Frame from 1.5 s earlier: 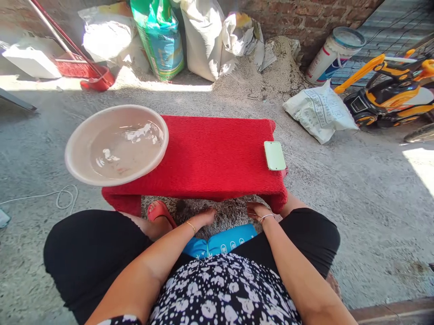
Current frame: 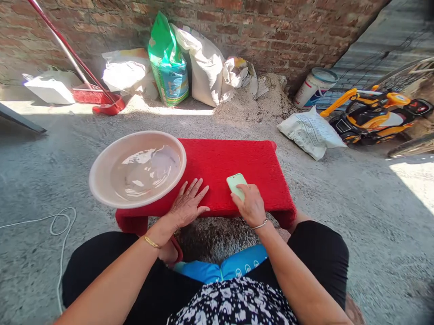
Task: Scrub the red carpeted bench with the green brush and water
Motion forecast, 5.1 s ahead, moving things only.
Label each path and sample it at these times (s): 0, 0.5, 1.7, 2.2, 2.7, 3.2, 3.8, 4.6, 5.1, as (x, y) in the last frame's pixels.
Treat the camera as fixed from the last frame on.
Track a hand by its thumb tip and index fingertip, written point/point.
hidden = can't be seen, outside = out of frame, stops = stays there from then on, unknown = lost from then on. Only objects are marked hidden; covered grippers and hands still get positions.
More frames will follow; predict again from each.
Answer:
light green scrub brush: (238, 187) (290, 191) (288, 197) (259, 183) (254, 177) (254, 169) (265, 166) (273, 162) (279, 161)
left hand: (207, 206)/(208, 188) (204, 199)/(203, 184) stops
right hand: (236, 192)/(239, 185) (279, 195)/(286, 189) (279, 200)/(285, 193) (256, 190)/(259, 181) (252, 183)/(256, 175) (252, 174)/(257, 168) (260, 170)/(266, 165) (263, 164)/(270, 160) (267, 162)/(274, 159)

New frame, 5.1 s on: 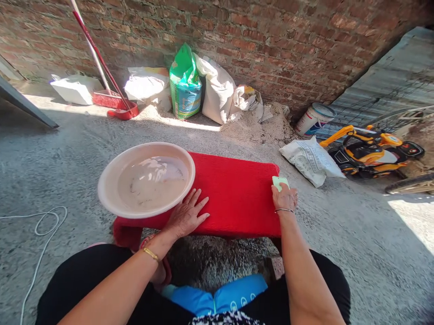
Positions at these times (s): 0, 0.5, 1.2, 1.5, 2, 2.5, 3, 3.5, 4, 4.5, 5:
light green scrub brush: (281, 185) (273, 179) (272, 175) (254, 169) (229, 161) (280, 176) (205, 189) (215, 194) (224, 198) (191, 217) (238, 216)
left hand: (206, 214)/(207, 199) (205, 214)/(207, 199) (206, 214)/(207, 199) (207, 215)/(207, 199) (208, 214)/(207, 199) (193, 202)/(201, 194) (161, 191)/(162, 180) (166, 196)/(168, 189) stops
right hand: (271, 185)/(278, 183) (264, 181)/(270, 178) (267, 178)/(273, 174) (247, 175)/(254, 169) (225, 168)/(230, 162) (273, 180)/(278, 177) (202, 198)/(205, 190) (209, 199)/(217, 199) (226, 200)/(227, 199) (196, 217)/(196, 214) (239, 219)/(241, 216)

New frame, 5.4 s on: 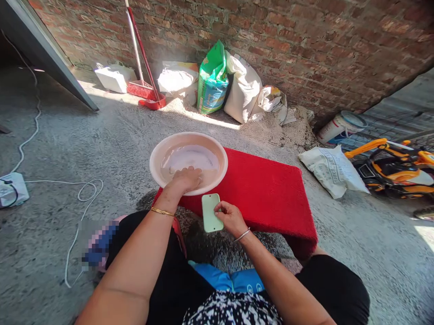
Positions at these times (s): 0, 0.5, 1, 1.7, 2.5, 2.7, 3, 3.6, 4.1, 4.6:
light green scrub brush: (212, 213) (270, 227) (213, 215) (252, 223) (302, 232) (255, 211) (226, 190) (306, 212) (231, 186) (313, 207)
right hand: (218, 215)/(217, 213) (271, 229)/(272, 228) (217, 216)/(217, 214) (255, 225)/(256, 224) (304, 233)/(306, 233) (259, 212)/(261, 212) (228, 190)/(230, 189) (307, 214)/(310, 213) (232, 187)/(234, 185) (313, 208)/(315, 206)

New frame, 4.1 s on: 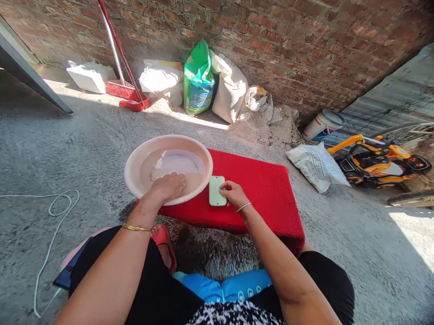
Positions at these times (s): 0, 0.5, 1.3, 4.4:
light green scrub brush: (218, 190) (299, 206) (251, 198) (286, 234)
right hand: (219, 192)/(220, 189) (298, 207)/(301, 205) (245, 204)/(248, 196) (280, 243)/(282, 237)

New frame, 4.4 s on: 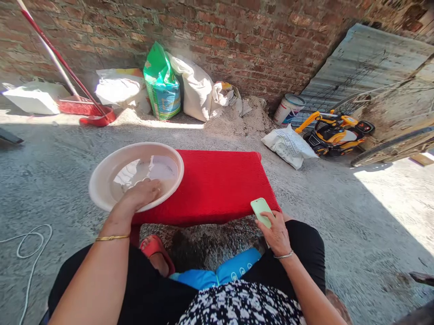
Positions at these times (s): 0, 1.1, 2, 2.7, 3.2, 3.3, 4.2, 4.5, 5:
light green scrub brush: (262, 212) (225, 172) (254, 168) (214, 150) (245, 174) (243, 175) (236, 173) (181, 151) (251, 153)
right hand: (258, 220)/(260, 215) (219, 179)/(225, 172) (245, 172)/(252, 169) (210, 158)/(213, 153) (242, 177)/(244, 175) (238, 179)/(241, 177) (231, 177)/(235, 174) (179, 157)/(183, 154) (246, 157)/(250, 156)

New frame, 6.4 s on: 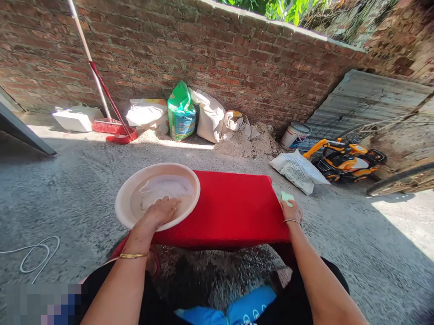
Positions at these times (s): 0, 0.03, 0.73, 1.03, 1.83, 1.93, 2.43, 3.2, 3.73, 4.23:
light green scrub brush: (288, 199) (287, 199) (272, 204) (214, 200) (213, 203) (205, 204) (272, 207) (254, 208) (224, 213) (257, 216)
right hand: (280, 199)/(285, 200) (279, 199)/(284, 201) (263, 205)/(269, 203) (210, 206)/(215, 197) (210, 209)/(214, 202) (202, 212)/(206, 204) (265, 209)/(271, 206) (248, 213)/(253, 208) (220, 222)/(224, 213) (250, 222)/(254, 215)

